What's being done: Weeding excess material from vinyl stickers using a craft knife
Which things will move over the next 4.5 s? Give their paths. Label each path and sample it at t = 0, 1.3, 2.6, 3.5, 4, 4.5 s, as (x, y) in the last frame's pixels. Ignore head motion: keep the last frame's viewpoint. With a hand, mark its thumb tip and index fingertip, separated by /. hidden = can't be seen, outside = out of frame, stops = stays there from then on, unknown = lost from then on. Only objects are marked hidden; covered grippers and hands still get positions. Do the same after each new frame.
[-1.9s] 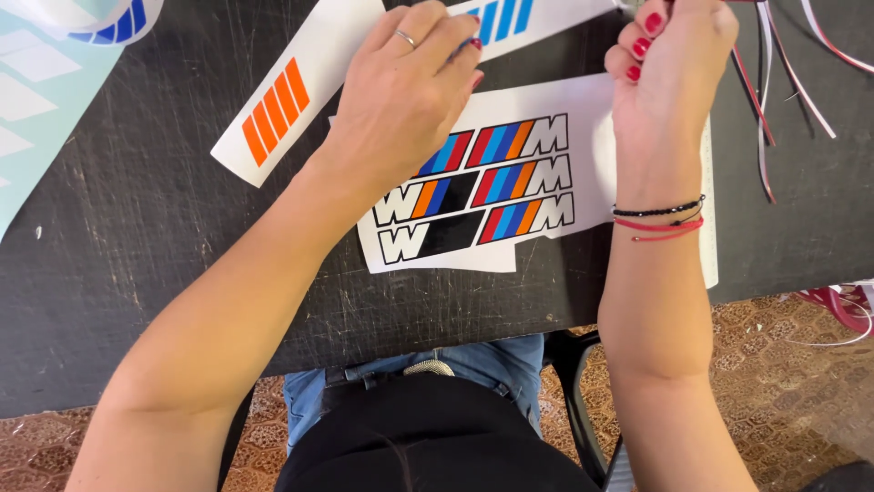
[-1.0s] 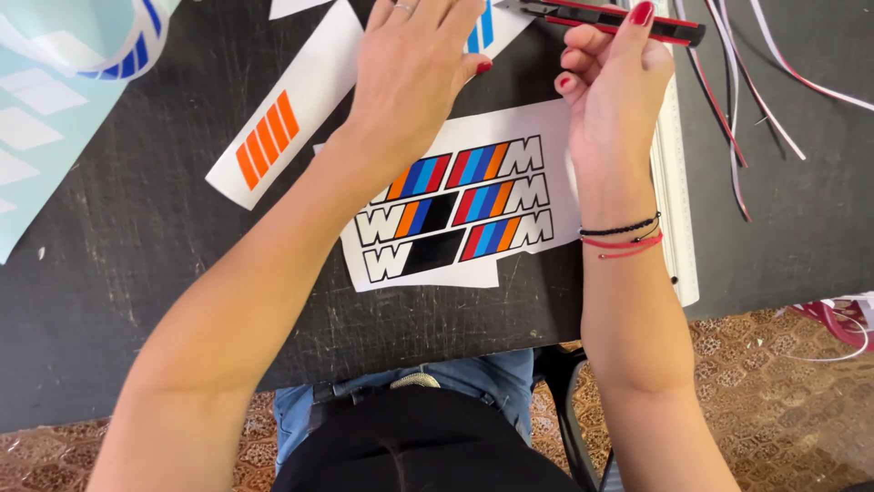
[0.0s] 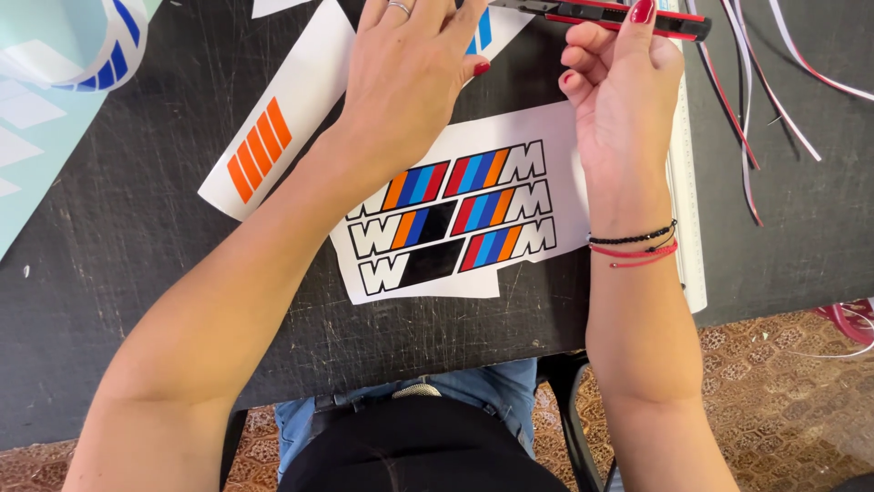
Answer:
red and black craft knife: (604, 15) (610, 19) (614, 13) (608, 15) (608, 16) (708, 90)
white backing strip with light blue stripes: (482, 33) (482, 33) (482, 33) (480, 29) (477, 35) (409, 115)
left hand: (479, 55)/outside (481, 63)/outside (480, 56)/(474, 20) (466, 36)/(480, 22) (478, 33)/(483, 25) unknown
right hand: (649, 2)/(595, 31) outside/(614, 44) outside/(606, 25) (646, 3)/(609, 34) (646, 1)/(615, 36) (751, 98)/(720, 130)

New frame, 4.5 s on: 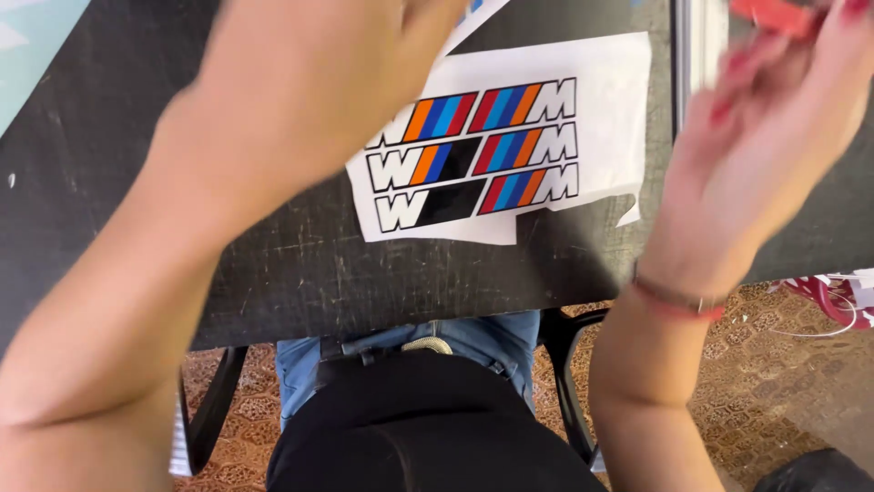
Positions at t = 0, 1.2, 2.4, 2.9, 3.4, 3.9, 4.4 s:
red and black craft knife: (772, 14) (553, 212) stops
small light blue vinyl stripe: hidden (477, 167) (475, 166) (476, 168) (474, 166) (461, 148) (461, 147)
right hand: (820, 21)/(778, 60) (582, 225)/(561, 224) stops

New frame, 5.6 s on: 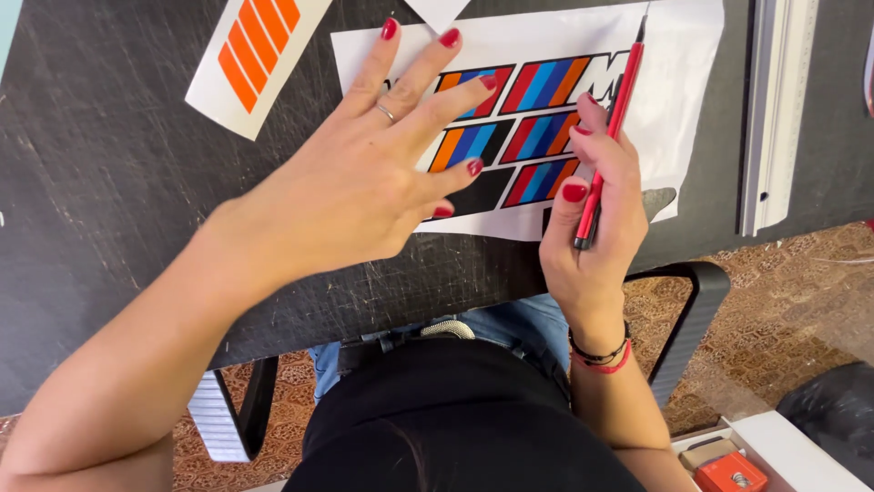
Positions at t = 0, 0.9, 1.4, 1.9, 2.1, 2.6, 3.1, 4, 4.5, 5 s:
red and black craft knife: (615, 126) (811, 70) outside outside outside outside outside outside outside outside
left hand: (443, 196)/(463, 172) (201, 109)/(213, 118) (216, 72)/(229, 82) unknown
right hand: (585, 176)/(575, 136) (844, 147)/(822, 119) outside outside outside outside outside outside outside outside

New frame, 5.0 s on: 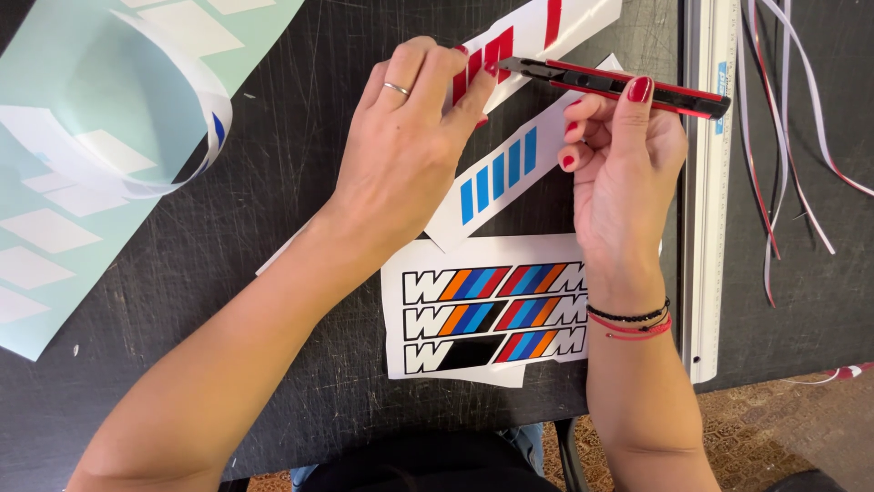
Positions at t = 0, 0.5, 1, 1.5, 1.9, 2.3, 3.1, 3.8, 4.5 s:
red and black craft knife: (617, 86) (663, 87) (675, 363) (569, 363) (569, 358) stops
white backing strip with red stripes: (512, 51) (518, 72) hidden hidden hidden hidden hidden hidden hidden
small red vinyl stripe: (504, 53) (554, 202) (595, 323) (504, 318) (505, 307) (505, 302) (505, 301) (505, 300) (501, 319)
left hand: (470, 91)/(481, 69) (470, 95)/(492, 65) (487, 309)/(498, 280) (486, 374)/(497, 295) (481, 367)/(500, 285) (481, 369)/(500, 286) (486, 370)/(501, 287) (488, 367)/(497, 290) (483, 360)/(502, 301)
right hand: (641, 81)/(585, 117) (685, 84)/(636, 113) (692, 381)/(677, 369) (593, 375)/(573, 375) (590, 376)/(567, 364) (589, 375)/(571, 362) stops

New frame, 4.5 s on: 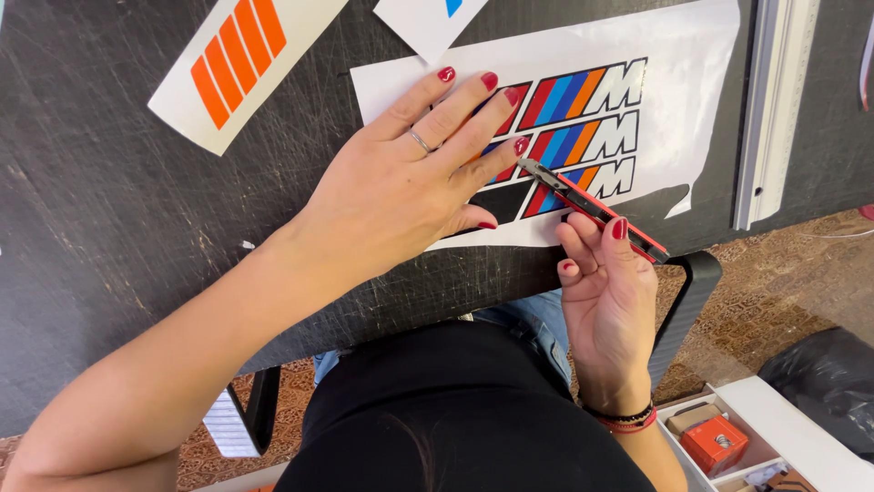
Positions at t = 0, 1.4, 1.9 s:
red and black craft knife: (594, 209) (603, 191) (605, 187)
left hand: (492, 223)/(508, 142) (490, 224)/(511, 166) (490, 223)/(509, 171)
right hand: (615, 225)/(594, 212) (629, 201)/(603, 195) (632, 199)/(603, 190)

